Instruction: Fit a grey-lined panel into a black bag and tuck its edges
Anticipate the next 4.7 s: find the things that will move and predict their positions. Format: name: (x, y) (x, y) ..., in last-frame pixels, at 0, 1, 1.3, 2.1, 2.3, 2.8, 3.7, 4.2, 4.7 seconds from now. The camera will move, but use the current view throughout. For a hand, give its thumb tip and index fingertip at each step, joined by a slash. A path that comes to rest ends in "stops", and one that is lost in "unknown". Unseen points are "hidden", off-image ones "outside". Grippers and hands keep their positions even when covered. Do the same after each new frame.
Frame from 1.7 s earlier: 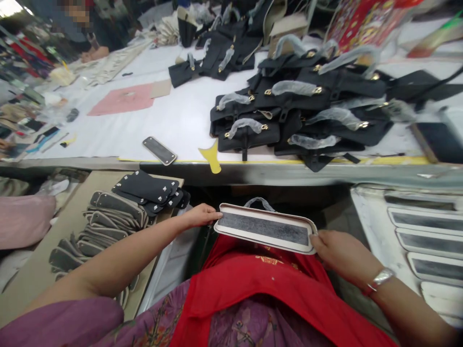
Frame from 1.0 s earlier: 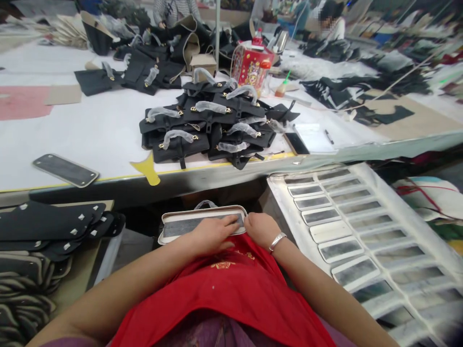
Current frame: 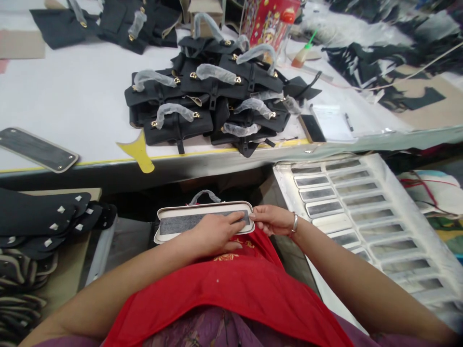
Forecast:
black bag with grey-lined panel: (203, 221) (202, 221) (201, 220) (208, 222) (206, 222) (203, 219) (216, 225) stops
left hand: (240, 247)/(245, 227) (240, 246)/(245, 227) (240, 244)/(245, 226) (147, 221)/(143, 225) (155, 224)/(150, 226) (160, 217)/(149, 223) (220, 213)/(227, 212) (217, 216)/(223, 214) (212, 218)/(220, 216)
right hand: (248, 216)/(256, 220) (250, 217)/(257, 227) (252, 213)/(256, 224) (241, 217)/(255, 225) (241, 216)/(255, 225) (239, 216)/(256, 221) (242, 209)/(240, 208) (236, 209)/(241, 211) (226, 212)/(231, 206)

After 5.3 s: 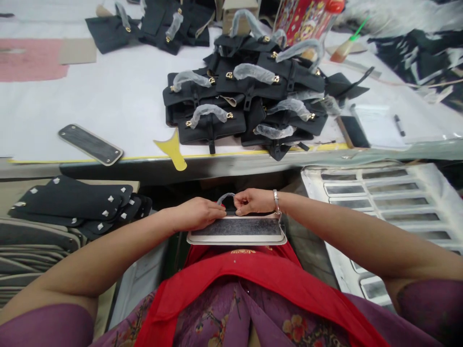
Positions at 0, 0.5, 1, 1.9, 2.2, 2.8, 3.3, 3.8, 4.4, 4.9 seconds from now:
black bag with grey-lined panel: (235, 227) (234, 228) (236, 228) (239, 232) (239, 228) (236, 222) (235, 221) (233, 219) (230, 216) (229, 216)
left hand: (218, 219)/(227, 222) (198, 221)/(207, 218) (214, 227)/(213, 223) (263, 251)/(261, 249) (259, 240)/(256, 239) (256, 232)/(252, 233) (238, 235)/(235, 233) (233, 229)/(230, 232) (209, 226)/(205, 227) (200, 224)/(202, 226)
right hand: (236, 216)/(243, 210) (208, 216)/(213, 210) (252, 214)/(256, 212) (279, 247)/(279, 250) (280, 241)/(290, 235) (266, 233)/(260, 247) (256, 229)/(250, 243) (239, 228)/(233, 243) (221, 224)/(216, 241) (205, 224)/(197, 242)

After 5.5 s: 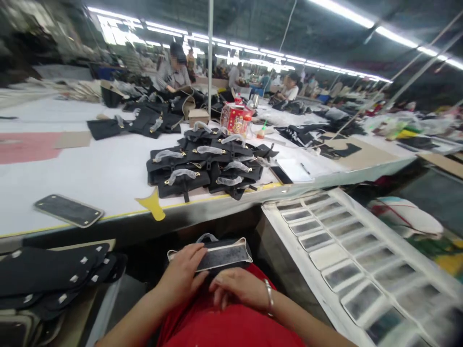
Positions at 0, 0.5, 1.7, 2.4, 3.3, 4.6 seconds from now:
black bag with grey-lined panel: (212, 256) hidden (217, 257) (217, 260) (220, 261) (210, 261)
yellow plastic scraper: (153, 204) (150, 203) (246, 249) (252, 249) (251, 249) (256, 222)
left hand: (202, 271)/(207, 254) (162, 208)/(159, 218) (243, 219)/(243, 229) (241, 232)/(239, 242) (239, 237)/(234, 250) (177, 250)/(174, 236)

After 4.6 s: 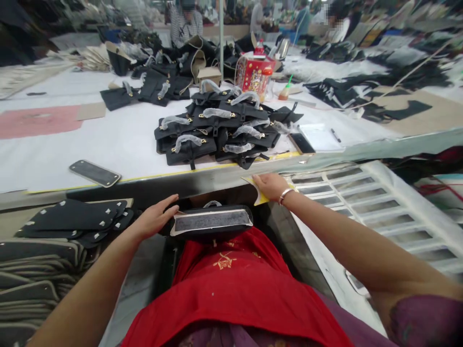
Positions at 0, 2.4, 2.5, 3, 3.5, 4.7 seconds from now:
yellow plastic scraper: (265, 192) (196, 198) (197, 198) (198, 196) (207, 203) (223, 203)
left hand: (180, 207)/(180, 197) (174, 215)/(186, 219) (175, 214)/(185, 218) (178, 209)/(184, 211) (185, 216)/(185, 208) (177, 214)/(185, 210)
right hand: (252, 177)/(255, 187) (170, 210)/(184, 212) (171, 210)/(185, 212) (172, 209)/(187, 210) (182, 209)/(196, 211) (202, 195)/(216, 201)

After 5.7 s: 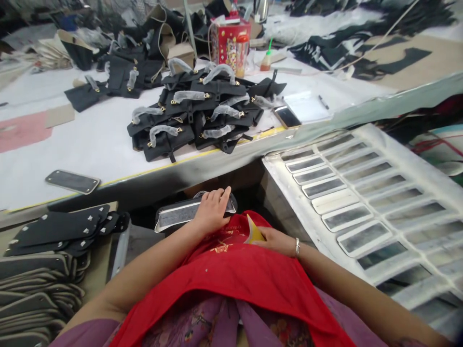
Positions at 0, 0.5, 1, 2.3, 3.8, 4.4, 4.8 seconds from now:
yellow plastic scraper: (232, 208) (249, 218) (245, 216) (246, 216) (255, 179) (243, 173) (236, 169)
left hand: (230, 215)/(230, 188) (227, 214)/(231, 188) (225, 210)/(232, 191) (238, 192)/(231, 195) (232, 212)/(231, 193) (224, 212)/(224, 194) (203, 219)/(202, 200)

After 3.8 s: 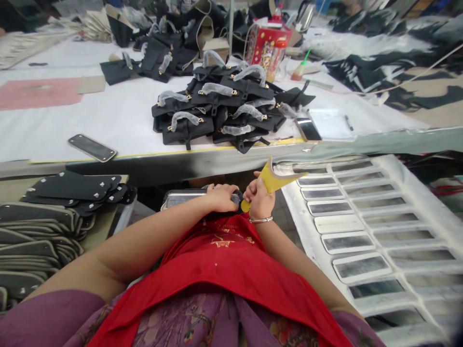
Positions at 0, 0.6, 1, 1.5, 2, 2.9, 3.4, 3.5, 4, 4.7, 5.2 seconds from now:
black bag with grey-lined panel: (199, 200) (192, 197) (199, 202) (196, 199) (197, 200) (198, 193) (204, 189) (205, 192) (208, 196) (204, 198) (185, 199)
yellow plastic scraper: (268, 180) (257, 172) (251, 167) (218, 176) (168, 225) (165, 213) (174, 204) (174, 208) (167, 215) (181, 218) (202, 192)
left hand: (236, 209)/(238, 191) (230, 206)/(232, 190) (208, 208)/(211, 191) (143, 197)/(154, 193) (142, 188)/(167, 186) (150, 186)/(169, 184) (163, 181)/(174, 183) (167, 182)/(173, 184) (181, 185)/(182, 187) (148, 178)/(164, 179) (160, 192)/(166, 186)

